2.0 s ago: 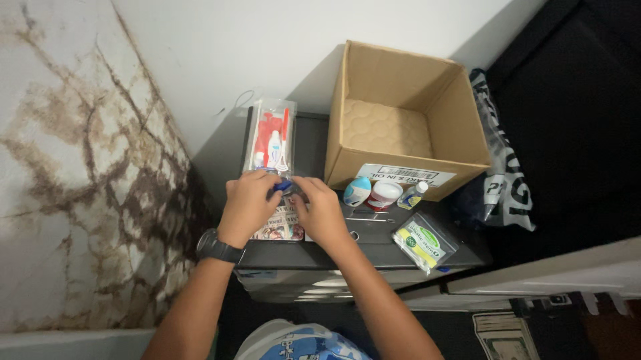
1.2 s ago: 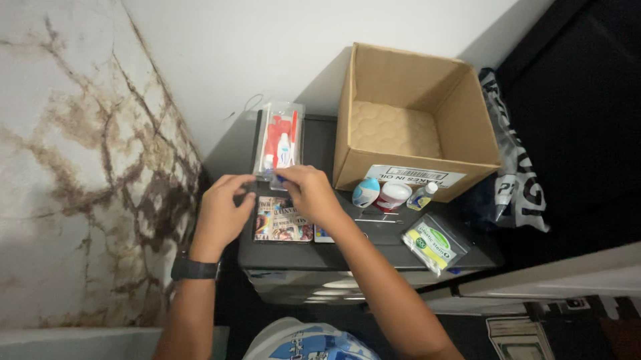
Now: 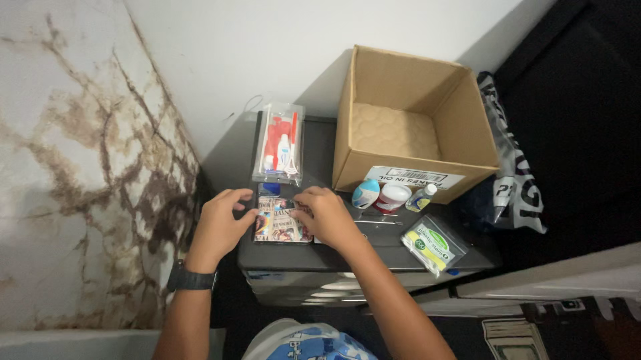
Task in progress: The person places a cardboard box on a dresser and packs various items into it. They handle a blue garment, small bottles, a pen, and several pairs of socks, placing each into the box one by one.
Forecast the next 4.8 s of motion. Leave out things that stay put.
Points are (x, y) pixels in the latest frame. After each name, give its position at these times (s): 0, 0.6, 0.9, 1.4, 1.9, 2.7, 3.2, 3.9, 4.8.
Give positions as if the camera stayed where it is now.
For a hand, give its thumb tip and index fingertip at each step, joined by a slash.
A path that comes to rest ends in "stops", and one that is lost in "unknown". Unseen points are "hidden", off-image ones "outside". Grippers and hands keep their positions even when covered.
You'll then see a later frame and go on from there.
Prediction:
clear zip bag with green and yellow label: (434, 245) (434, 245) (434, 245) (434, 245) (434, 245) (430, 238) (437, 245) (380, 247) (343, 236)
light blue and white bottle: (366, 194) (366, 194) (366, 194) (366, 194) (366, 194) (366, 194) (366, 194) (366, 194) (353, 187)
white remote with colorful buttons: hidden hidden hidden (343, 218) (394, 225) stops
left hand: (256, 211)/(250, 192) (260, 211)/(253, 194) (260, 209)/(253, 193) (312, 239)/(313, 223) (313, 241)/(317, 222) (373, 241)/(378, 237) (381, 242)/(381, 234) (373, 242)/(370, 226) (350, 196)/(335, 179)
right hand: (292, 215)/(295, 201) (294, 210)/(297, 195) (304, 206)/(309, 195) (336, 236)/(337, 222) (365, 231)/(365, 221) (442, 241)/(456, 227) (454, 247)/(457, 246) (398, 234)/(395, 229) (403, 183)/(415, 183)

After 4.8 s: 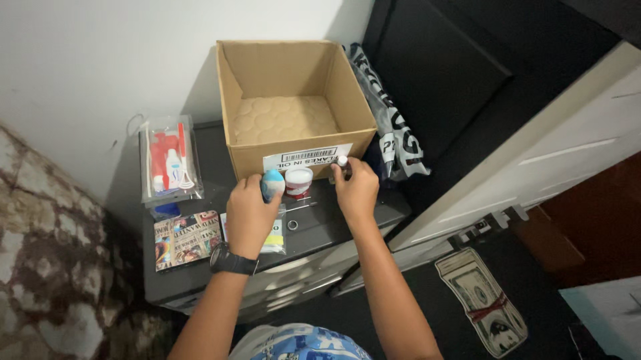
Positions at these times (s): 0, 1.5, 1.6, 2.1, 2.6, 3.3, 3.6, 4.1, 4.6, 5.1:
clear zip bag with green and yellow label: (273, 233) (273, 233) (273, 233) (271, 226) (267, 228) (265, 230) (267, 231) (272, 235) (262, 205) (255, 196)
small bottle with white cap: (343, 168) (333, 172) (333, 171) (335, 179) stops
thin metal tool: (299, 207) (299, 207) (299, 207) (284, 216) (297, 218) (331, 221) (327, 223) (341, 224) stops
small metal ring: (292, 225) (292, 225) (292, 225) (292, 225) (292, 225) (292, 225) (292, 225) (308, 218) (306, 218) (303, 219)
left hand: (280, 192)/(263, 180) (289, 193)/(276, 188) (287, 194)/(274, 184) (282, 241)/(261, 207) (268, 235)/(252, 218) (270, 245)/(248, 216) (267, 233)/(245, 209) (258, 223)/(246, 220) (245, 202)/(235, 188) (249, 201)/(237, 196)
right hand: (334, 166)/(345, 163) (311, 185)/(317, 169) (311, 185)/(320, 169) (299, 218)/(294, 204) (312, 219)/(314, 213) (350, 219)/(344, 213) (341, 216)/(337, 209) (312, 221)/(311, 213) (287, 214)/(288, 212) (282, 208)/(290, 205)

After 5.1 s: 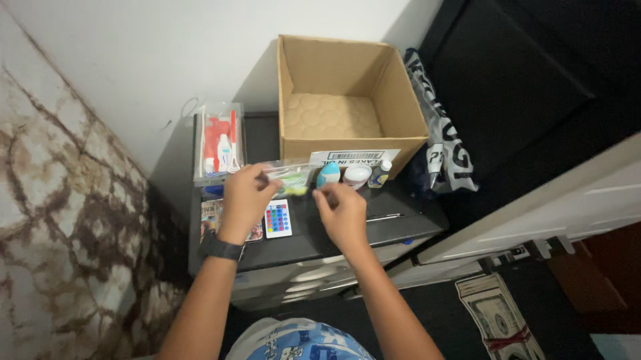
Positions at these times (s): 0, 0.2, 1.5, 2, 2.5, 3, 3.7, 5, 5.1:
clear zip bag with green and yellow label: (288, 179) (295, 183) (303, 184) stops
clear toothbrush kit pouch: (220, 143) (220, 143) (220, 143) (220, 143) (236, 135) (236, 142) (269, 140) (196, 128) (196, 128)
left hand: (279, 183)/(268, 177) (285, 186)/(275, 172) (285, 188)/(269, 175) (245, 206)/(238, 194) (230, 147)/(213, 145) (234, 142)/(226, 136) (267, 151)/(260, 144) (244, 203)/(244, 179) (245, 214)/(246, 190)
right hand: (312, 194)/(320, 192) (284, 234)/(287, 220) (308, 223)/(310, 211) (332, 240)/(325, 242) (318, 214)/(316, 210) (358, 156)/(354, 144) (376, 155)/(370, 148) (326, 205)/(327, 195) (297, 224)/(299, 210)

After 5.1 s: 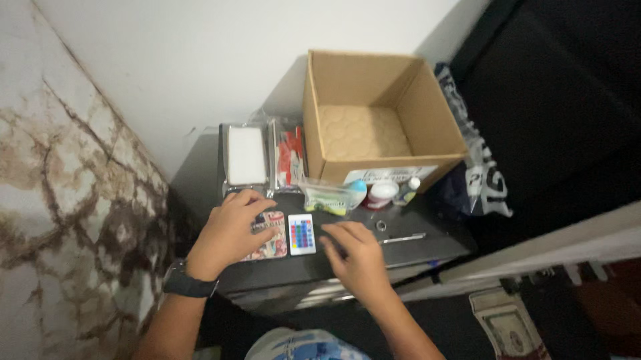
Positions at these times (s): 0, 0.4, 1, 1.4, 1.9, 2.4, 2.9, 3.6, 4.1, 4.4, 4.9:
clear zip bag with green and yellow label: (327, 198) (327, 198) (327, 198) (330, 189) (314, 192) (315, 205) (316, 192) (308, 178) (319, 186) (316, 192) (316, 192)
white remote with colorful buttons: (301, 234) (298, 239) (298, 233) (304, 221) (255, 179) (282, 193) (286, 196) (289, 190) (290, 198) stops
left hand: (272, 233)/(271, 208) (268, 226)/(271, 210) (271, 223)/(275, 208) (287, 235)/(298, 203) (253, 201)/(254, 176) (278, 212)/(283, 186) (276, 198)/(284, 187) (272, 197)/(280, 186) (268, 179)/(276, 172) (278, 191)/(277, 177) (402, 287)/(425, 255)
right hand: (324, 241)/(327, 228) (294, 254)/(307, 231) (301, 253)/(305, 221) (309, 240)/(312, 206) (308, 200)/(315, 168) (322, 214)/(328, 205) (323, 197)/(327, 189) (314, 185)/(324, 165) (327, 200)/(337, 183) (341, 218)/(347, 210) (469, 320)/(447, 267)

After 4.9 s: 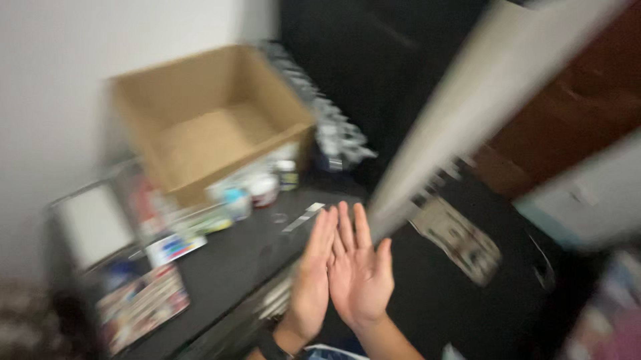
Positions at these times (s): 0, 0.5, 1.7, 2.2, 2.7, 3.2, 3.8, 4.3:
left hand: (315, 259)/(325, 213) (566, 308)/(584, 287) outside outside outside (589, 268)/(584, 267) outside outside
right hand: (388, 240)/(353, 207) outside outside outside outside outside outside outside

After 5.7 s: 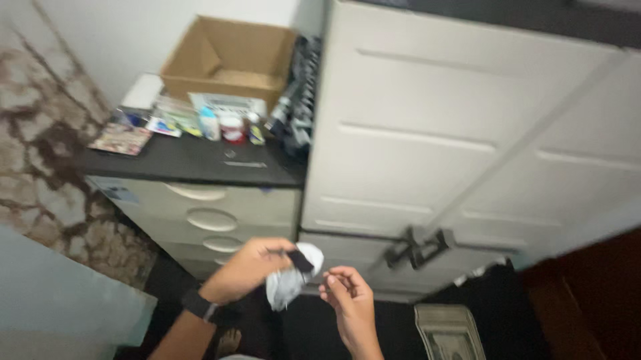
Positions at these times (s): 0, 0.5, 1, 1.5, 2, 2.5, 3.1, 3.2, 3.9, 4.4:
white and gray sock: (293, 273) (248, 47) (246, 61) hidden hidden hidden hidden hidden hidden hidden
left hand: (294, 260)/(304, 256) (243, 36)/(246, 26) (211, 101)/(255, 89) (377, 339)/(371, 350) outside outside outside outside outside outside
right hand: (336, 281)/(335, 276) (300, 245)/(310, 251) (344, 249)/(331, 211) outside outside outside outside outside outside outside

